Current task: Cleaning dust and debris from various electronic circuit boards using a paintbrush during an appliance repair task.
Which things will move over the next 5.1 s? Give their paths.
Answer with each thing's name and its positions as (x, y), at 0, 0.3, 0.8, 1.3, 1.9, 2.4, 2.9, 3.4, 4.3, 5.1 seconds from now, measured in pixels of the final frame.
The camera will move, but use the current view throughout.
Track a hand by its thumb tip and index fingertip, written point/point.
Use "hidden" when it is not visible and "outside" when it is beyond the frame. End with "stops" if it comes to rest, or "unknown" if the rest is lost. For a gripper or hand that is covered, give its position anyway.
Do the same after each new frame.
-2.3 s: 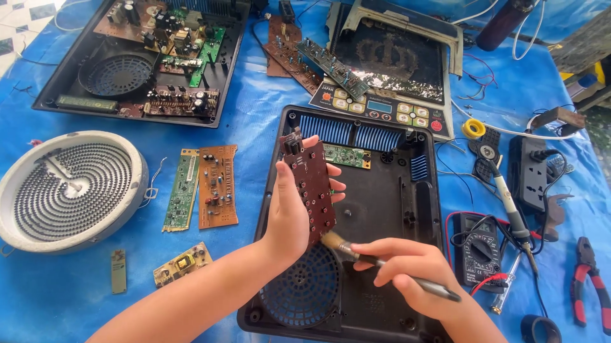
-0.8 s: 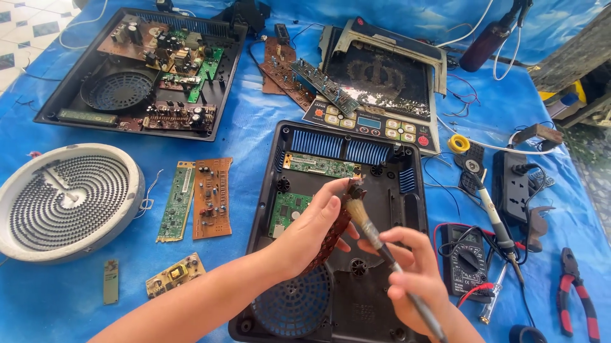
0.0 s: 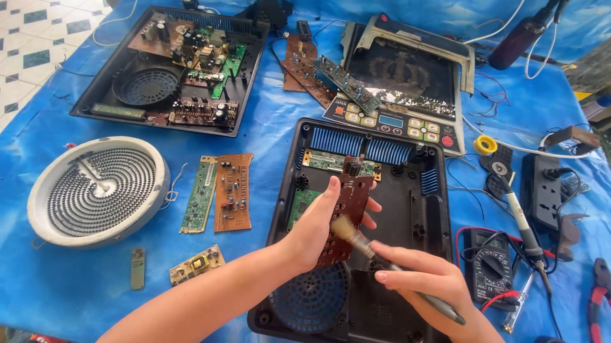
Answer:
brown and green circuit board: (346, 212) (345, 209) (343, 208) (342, 207) (348, 215) (353, 221) (360, 223) (352, 223) stops
paintbrush: (390, 266) (388, 270) (391, 266) (404, 254) (407, 258) (413, 246) (412, 257) (389, 269) (390, 261) (415, 261)
left hand: (333, 177)/(376, 187) (330, 176)/(372, 185) (324, 172)/(372, 190) (324, 173)/(373, 197) (334, 178)/(376, 191) (345, 186)/(383, 205) (355, 199)/(385, 212) (345, 191)/(380, 210) (341, 186)/(379, 205) (338, 184)/(376, 193)
right hand: (388, 285)/(376, 272) (392, 287)/(375, 278) (396, 286)/(379, 276) (402, 272)/(388, 259) (412, 264)/(403, 243) (415, 262)/(400, 248) (405, 274)/(392, 262) (386, 295)/(373, 270) (378, 286)/(369, 267) (391, 284)/(400, 275)

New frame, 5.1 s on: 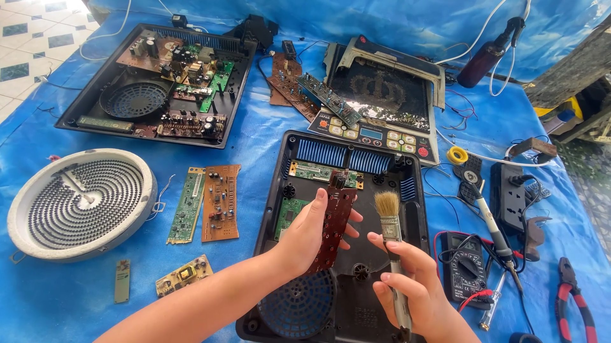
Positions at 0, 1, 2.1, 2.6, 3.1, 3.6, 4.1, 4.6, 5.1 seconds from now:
brown and green circuit board: (334, 225) (337, 226) (336, 239) (349, 233) (351, 240) (345, 231) (342, 231) (339, 236) (336, 241)
paintbrush: (395, 261) (381, 254) (399, 258) (405, 258) (415, 256) (417, 247) (414, 259) (402, 270) (412, 246)
left hand: (322, 190)/(358, 200) (328, 193)/(362, 208) (352, 208)/(359, 209) (347, 214)/(351, 210) (353, 220)/(350, 217) (346, 204)/(350, 206) (334, 191)/(358, 190) (327, 189)/(357, 183) (331, 193)/(361, 188)
right hand: (375, 285)/(381, 275) (367, 278)/(351, 266) (414, 277)/(406, 249) (414, 273)/(402, 245) (419, 268)/(408, 241) (424, 264)/(413, 237) (408, 294)/(390, 266) (420, 284)/(381, 274) (419, 257)/(393, 259)

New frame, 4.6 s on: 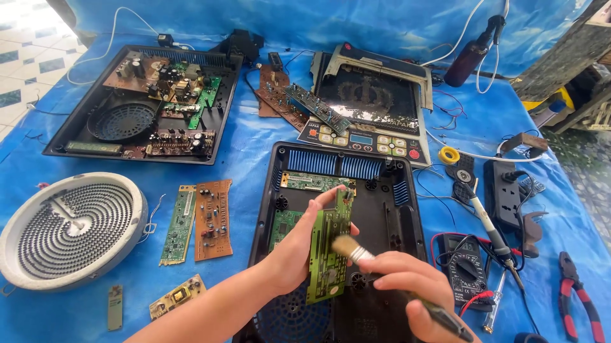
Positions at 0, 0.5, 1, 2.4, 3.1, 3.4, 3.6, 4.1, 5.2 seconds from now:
paintbrush: (393, 279) (403, 254) (391, 273) (384, 265) (389, 264) stops
left hand: (314, 201)/(345, 191) (318, 204)/(349, 197) (313, 201)/(346, 201) (318, 203)/(344, 207) (314, 201)/(341, 209) (312, 200)/(339, 207) (313, 200)/(339, 205) (313, 201)/(340, 207) (315, 202)/(343, 201)
right hand: (411, 293)/(373, 285) (409, 265)/(385, 268) (407, 266)/(378, 274) (382, 272)/(366, 260) (386, 272)/(375, 255) stops

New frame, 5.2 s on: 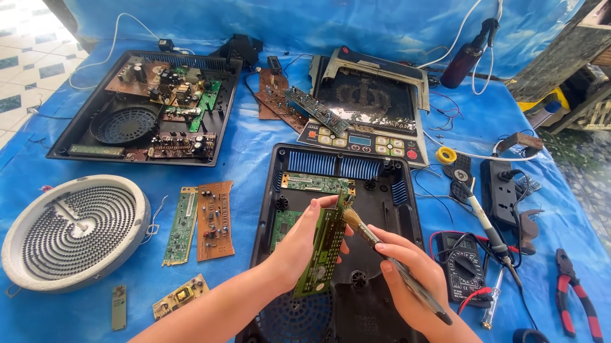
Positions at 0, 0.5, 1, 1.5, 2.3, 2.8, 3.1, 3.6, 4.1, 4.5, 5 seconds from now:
paintbrush: (390, 257) (390, 262) (388, 262) (388, 263) (388, 263) (387, 263) (378, 261) (382, 258) (373, 273) (375, 273) (382, 251)
right hand: (386, 263)/(375, 247) (385, 267)/(371, 256) (385, 269)/(371, 256) (385, 268)/(371, 255) (383, 268)/(370, 255) (383, 268)/(369, 254) (375, 270)/(357, 258) (378, 270)/(358, 258) (376, 285)/(370, 248) (374, 279)/(364, 267) (383, 270)/(381, 259)

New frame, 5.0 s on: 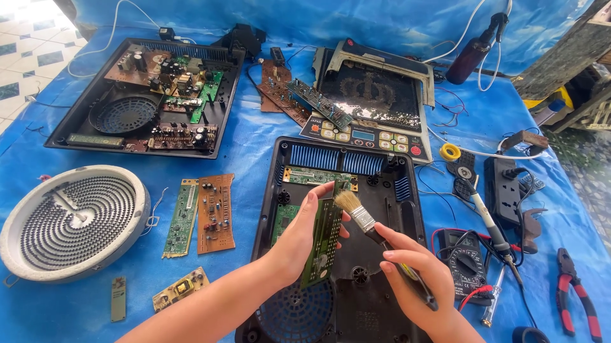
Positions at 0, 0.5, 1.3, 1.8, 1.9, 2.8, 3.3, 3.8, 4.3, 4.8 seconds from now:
paintbrush: (386, 247) (373, 250) (359, 268) (361, 260) (361, 260) (365, 256) (362, 257) (368, 255) (365, 264) (379, 247)
left hand: (313, 193)/(337, 186) (311, 194)/(336, 185) (308, 194)/(333, 183) (303, 192)/(330, 182) stops
right hand: (386, 266)/(384, 255) (376, 277)/(366, 264) (363, 292)/(348, 272) (367, 283)/(354, 266) (366, 284)/(354, 265) (370, 277)/(363, 259) (368, 278)/(360, 258) (377, 274)/(367, 256) (381, 278)/(363, 270) (398, 263)/(376, 258)

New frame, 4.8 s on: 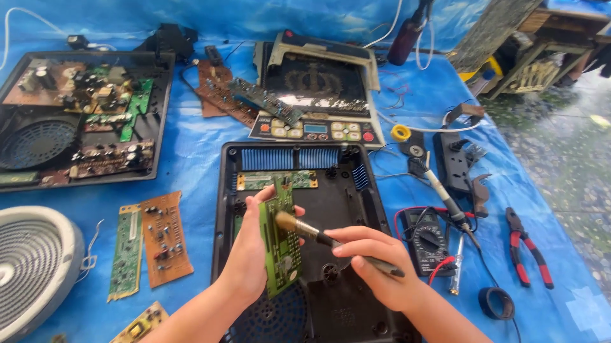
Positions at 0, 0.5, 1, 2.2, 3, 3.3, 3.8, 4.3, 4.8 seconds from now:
brown and green circuit board: (281, 239) (278, 233) (271, 227) (297, 246) (307, 245) (289, 248) (303, 258) (301, 264) (307, 264)
paintbrush: (336, 245) (339, 246) (347, 251) (335, 246) (331, 249) (334, 243) (331, 247) (335, 250) (335, 254)
left hand: (249, 198)/(279, 185) (243, 196)/(277, 184) (231, 196)/(268, 182) (266, 247)/(292, 191) (286, 258)/(300, 203) (259, 263)/(278, 199) (280, 283)/(294, 215) (278, 265)/(290, 212) (290, 268)/(299, 216)
right hand: (356, 259)/(335, 257) (363, 258)/(340, 259) (374, 253)/(351, 258) (310, 289)/(309, 271) (316, 289)/(312, 279) (312, 287)/(308, 270) (314, 295)/(314, 284) (318, 295)/(311, 286) (324, 288)/(311, 289)

